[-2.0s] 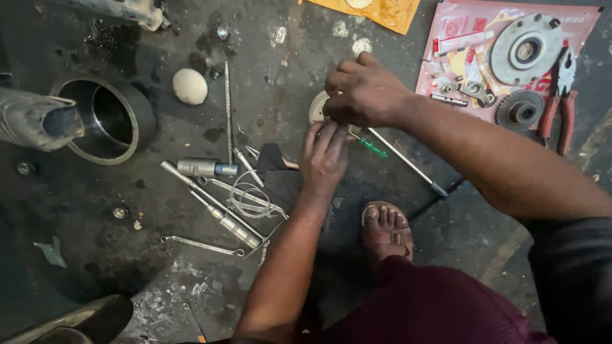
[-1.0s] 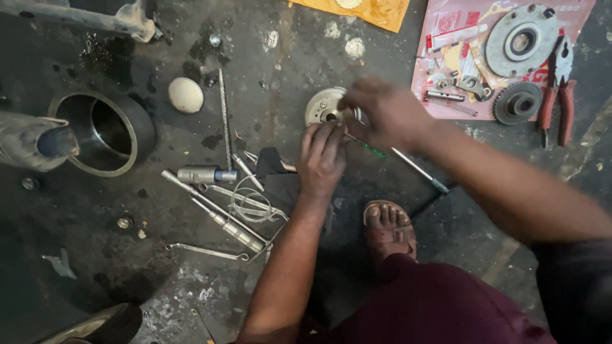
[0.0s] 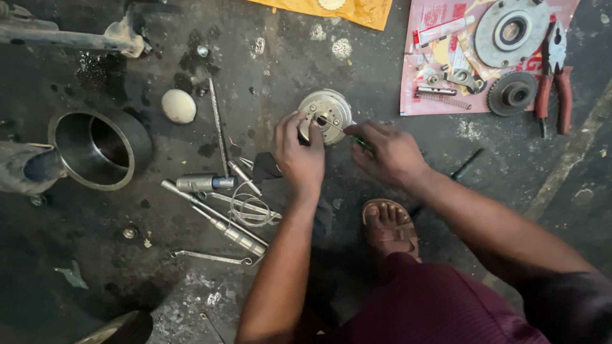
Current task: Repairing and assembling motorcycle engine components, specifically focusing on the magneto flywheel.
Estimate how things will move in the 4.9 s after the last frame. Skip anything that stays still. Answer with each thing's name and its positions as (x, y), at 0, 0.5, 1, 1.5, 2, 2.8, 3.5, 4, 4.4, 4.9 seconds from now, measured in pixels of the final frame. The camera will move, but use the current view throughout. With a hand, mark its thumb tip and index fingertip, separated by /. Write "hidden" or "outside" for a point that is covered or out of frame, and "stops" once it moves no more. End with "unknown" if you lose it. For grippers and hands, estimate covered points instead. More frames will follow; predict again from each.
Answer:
silver magneto flywheel: (325, 118) (325, 117) (325, 116) (324, 116) (324, 116) (326, 114) (339, 116) stops
green-handled screwdriver: (350, 136) (351, 134) (351, 131) (351, 135) (354, 135) (367, 145) (357, 128) (363, 131) stops
left hand: (312, 124)/(302, 114) (313, 123)/(306, 116) (321, 122)/(308, 116) (316, 120)/(310, 116) (315, 128)/(316, 113) (320, 125)/(315, 117) (285, 120)/(283, 113) (292, 128)/(294, 120) (294, 120)/(291, 109) (329, 124)/(332, 112)
right hand: (354, 146)/(347, 129) (357, 145)/(351, 131) (359, 143)/(354, 128) (360, 148)/(355, 131) (362, 150)/(357, 132) (372, 159)/(368, 141) (364, 144)/(361, 128) (366, 145)/(363, 127) (366, 144)/(363, 128) (365, 151)/(360, 131)

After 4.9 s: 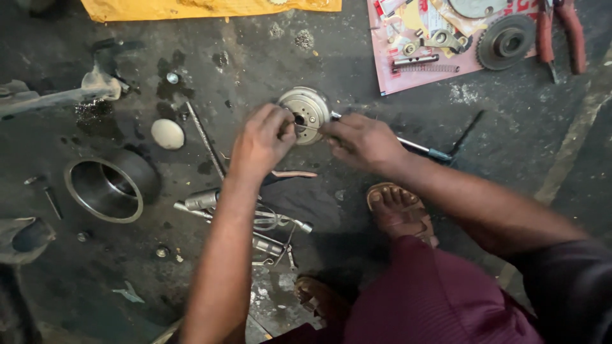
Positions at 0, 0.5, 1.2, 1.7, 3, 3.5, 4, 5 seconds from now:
green-handled screwdriver: (321, 132) (322, 133) (322, 134) (324, 135) (324, 139) (323, 139) (324, 139) (332, 146)
left hand: (291, 128)/(288, 117) (286, 121)/(292, 112) (294, 119)/(283, 98) (282, 120)/(295, 113) (288, 130)/(297, 125) (285, 128)/(292, 127) (279, 130)/(291, 130) (294, 126)/(267, 105)
right hand: (334, 148)/(323, 129) (332, 147)/(322, 130) (335, 152)/(322, 131) (334, 151)/(323, 131) (335, 151)/(324, 133) (334, 149)/(323, 132) (333, 150)/(323, 133) (347, 162)/(339, 150)

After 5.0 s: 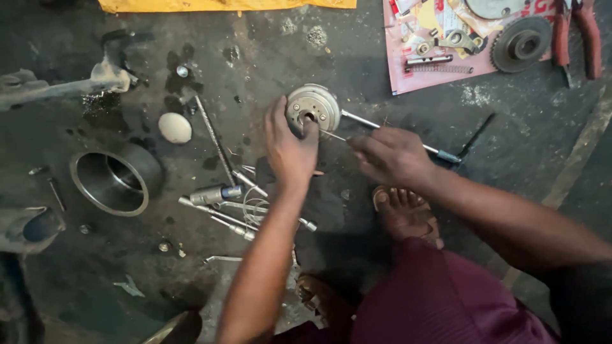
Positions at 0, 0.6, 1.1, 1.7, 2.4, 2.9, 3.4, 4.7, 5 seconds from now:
silver magneto flywheel: (313, 111) (296, 116) (304, 119) (316, 125) (317, 112) stops
green-handled screwdriver: (346, 140) (356, 156) (378, 154) (418, 24) (400, 54) (372, 141) hidden hidden (414, 126)
left hand: (308, 119)/(282, 97) (300, 118)/(275, 103) (301, 118)/(277, 97) (316, 128)/(300, 121) (340, 133)/(342, 137) (340, 145)/(349, 139) (339, 142)/(346, 132) (350, 150)/(353, 141) (350, 151)/(351, 141)
right hand: (360, 157)/(353, 144) (374, 175)/(364, 156) (392, 164)/(382, 151) (396, 45)/(419, 19) (393, 64)/(400, 59) (361, 147)/(355, 134) (378, 135)/(380, 117) (396, 87)/(399, 77) (375, 145)/(371, 135)

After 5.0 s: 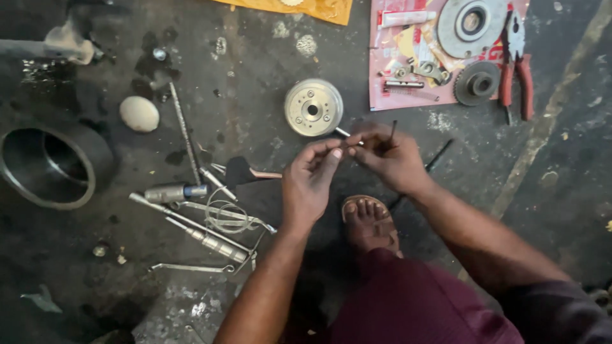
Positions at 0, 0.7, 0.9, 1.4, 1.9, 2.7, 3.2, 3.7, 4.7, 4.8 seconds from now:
green-handled screwdriver: (391, 137) (395, 138) (393, 141) (388, 143) (355, 133) (307, 119) (307, 123) (306, 108) (346, 84) (350, 81)
left hand: (337, 152)/(336, 144) (336, 155)/(329, 136) (335, 155)/(328, 136) (336, 156)/(330, 136) (328, 156)/(310, 129) (292, 132)/(283, 119) (289, 129)/(280, 116) (288, 119)/(280, 109) (306, 117)/(287, 96) (308, 114)/(294, 98)
right hand: (354, 151)/(351, 142) (355, 153)/(354, 144) (354, 154)/(353, 146) (351, 156)/(349, 145) (337, 152)/(334, 138) (312, 115)/(309, 108) (314, 114)/(312, 109) (312, 111)/(316, 101) (319, 114)/(323, 95) (343, 110)/(340, 89)

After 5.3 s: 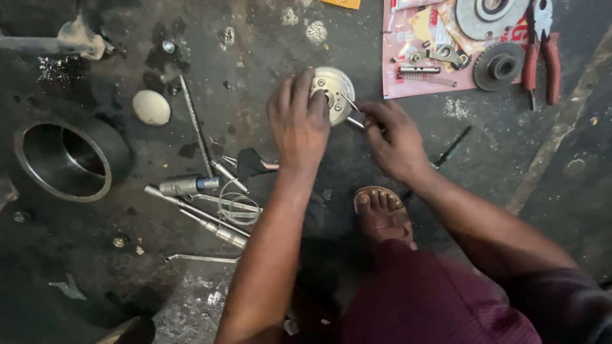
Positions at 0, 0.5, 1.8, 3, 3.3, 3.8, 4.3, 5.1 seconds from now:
silver magneto flywheel: (328, 96) (326, 95) (329, 95) (329, 94) (331, 94) (327, 95) (327, 97) (245, 208)
green-handled screwdriver: (356, 108) (353, 108) (353, 114) (344, 107) (343, 105) (347, 104) (390, 122) (390, 119)
left hand: (323, 100)/(318, 91) (325, 99)/(318, 89) (326, 96)/(322, 91) (319, 102)/(302, 77) (318, 101)/(305, 81) (308, 97)/(292, 80) (318, 99)/(300, 84) (231, 181)/(236, 164)
right hand: (370, 123)/(360, 105) (368, 123)/(357, 106) (365, 127)/(356, 112) (354, 125)/(344, 106) (352, 125)/(342, 106) (359, 124)/(349, 105) (392, 127)/(394, 107) (328, 109)/(318, 97)

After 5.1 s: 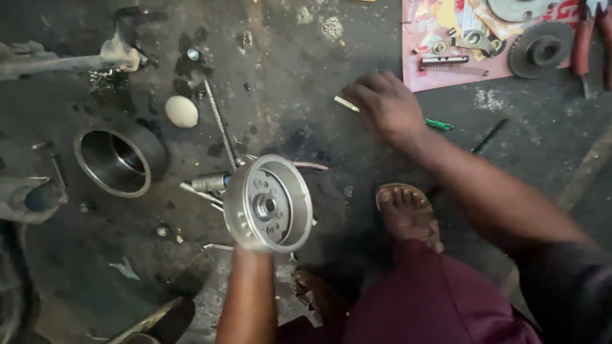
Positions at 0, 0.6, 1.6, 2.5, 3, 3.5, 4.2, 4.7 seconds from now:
silver magneto flywheel: (269, 204) (269, 217) (259, 221) (250, 230) (273, 225) (290, 226) (386, 127) (401, 123)
left hand: (260, 175)/(265, 159) (217, 199)/(224, 178) (259, 184)/(268, 165) (303, 185)/(320, 168) (268, 195)/(291, 180) (262, 203)/(285, 175) (339, 146)/(339, 132) (347, 145)/(351, 131)
right hand: (358, 104)/(347, 92) (369, 93)/(374, 80) (464, 71)/(475, 62) (470, 86)/(476, 83) (435, 116)/(437, 114) (381, 173)/(374, 166) (418, 84)/(363, 76) (435, 95)/(389, 73)

